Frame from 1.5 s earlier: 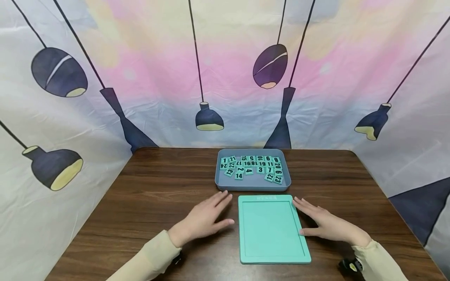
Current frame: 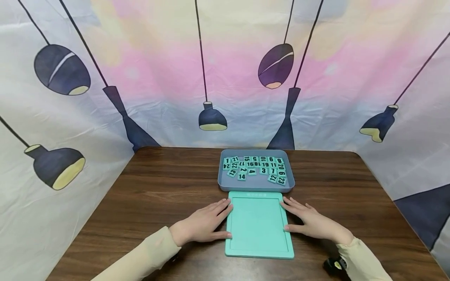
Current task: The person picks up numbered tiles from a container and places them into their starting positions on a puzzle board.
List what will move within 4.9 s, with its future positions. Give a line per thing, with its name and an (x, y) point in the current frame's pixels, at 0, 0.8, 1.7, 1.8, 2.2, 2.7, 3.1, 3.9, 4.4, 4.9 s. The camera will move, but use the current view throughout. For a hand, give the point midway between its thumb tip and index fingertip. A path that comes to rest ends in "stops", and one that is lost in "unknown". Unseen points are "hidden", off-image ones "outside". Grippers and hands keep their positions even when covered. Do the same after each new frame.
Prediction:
green number 1 tile: (227, 161) (227, 161) (227, 161) (227, 161) (227, 161) (227, 161) (226, 163) (239, 154) (245, 171) (243, 200)
right hand: (277, 214) (261, 145) (226, 151) (225, 154) (221, 159) (221, 161) (220, 162) (235, 150) (242, 168) (238, 195)

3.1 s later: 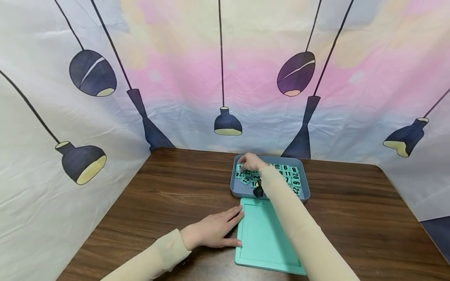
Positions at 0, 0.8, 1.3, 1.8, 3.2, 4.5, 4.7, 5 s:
green number 1 tile: (240, 168) (253, 160) (259, 178) (256, 207) (250, 209) stops
right hand: (233, 167) (249, 156) (256, 174) (251, 201) (246, 211) (252, 199) (258, 184) (260, 162)

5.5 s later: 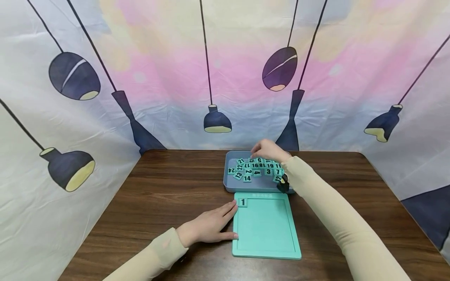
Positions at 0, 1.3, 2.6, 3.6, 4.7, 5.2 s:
green number 2 tile: (248, 172) (249, 172) (248, 169) (258, 173) (255, 205) (252, 203)
right hand: (245, 155) (242, 170) (240, 167) (252, 173) (249, 206) (245, 204)

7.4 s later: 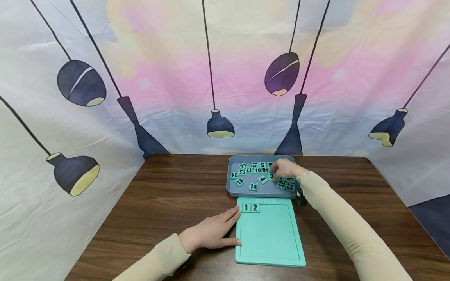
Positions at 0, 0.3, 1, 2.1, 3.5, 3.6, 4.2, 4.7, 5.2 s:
green number 3 tile: (271, 176) (272, 176) (272, 178) (273, 170) (265, 213) (264, 211) stops
right hand: (266, 176) (266, 178) (267, 180) (268, 172) (260, 215) (259, 214) (257, 209) (260, 194) (261, 162)

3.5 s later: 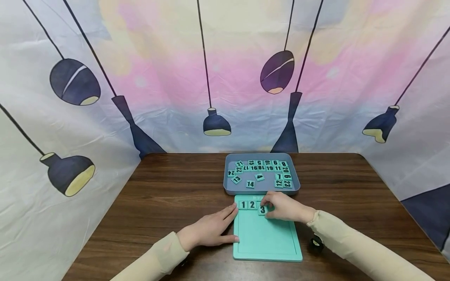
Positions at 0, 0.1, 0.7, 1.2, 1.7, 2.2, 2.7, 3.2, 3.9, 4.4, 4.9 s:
green number 4 tile: (259, 177) (259, 177) (259, 177) (259, 177) (259, 177) (259, 177) (259, 178) (260, 177) (268, 165) (279, 172) (280, 188)
right hand: (257, 212) (257, 212) (254, 207) (257, 191) (258, 160) (251, 168) (256, 180) (256, 180) (263, 166) (273, 173) (275, 189)

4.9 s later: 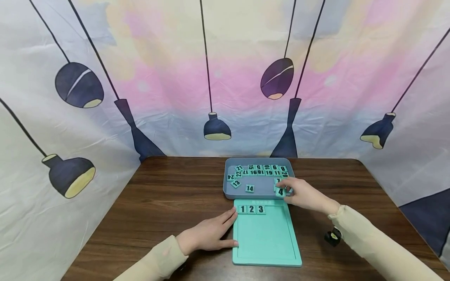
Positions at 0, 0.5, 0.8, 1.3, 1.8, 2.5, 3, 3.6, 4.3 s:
green number 4 tile: (280, 192) (276, 207) (275, 209) (270, 208) stops
right hand: (275, 192) (272, 207) (271, 209) (265, 210) (269, 198) (274, 157) (275, 146) (267, 152) (252, 165)

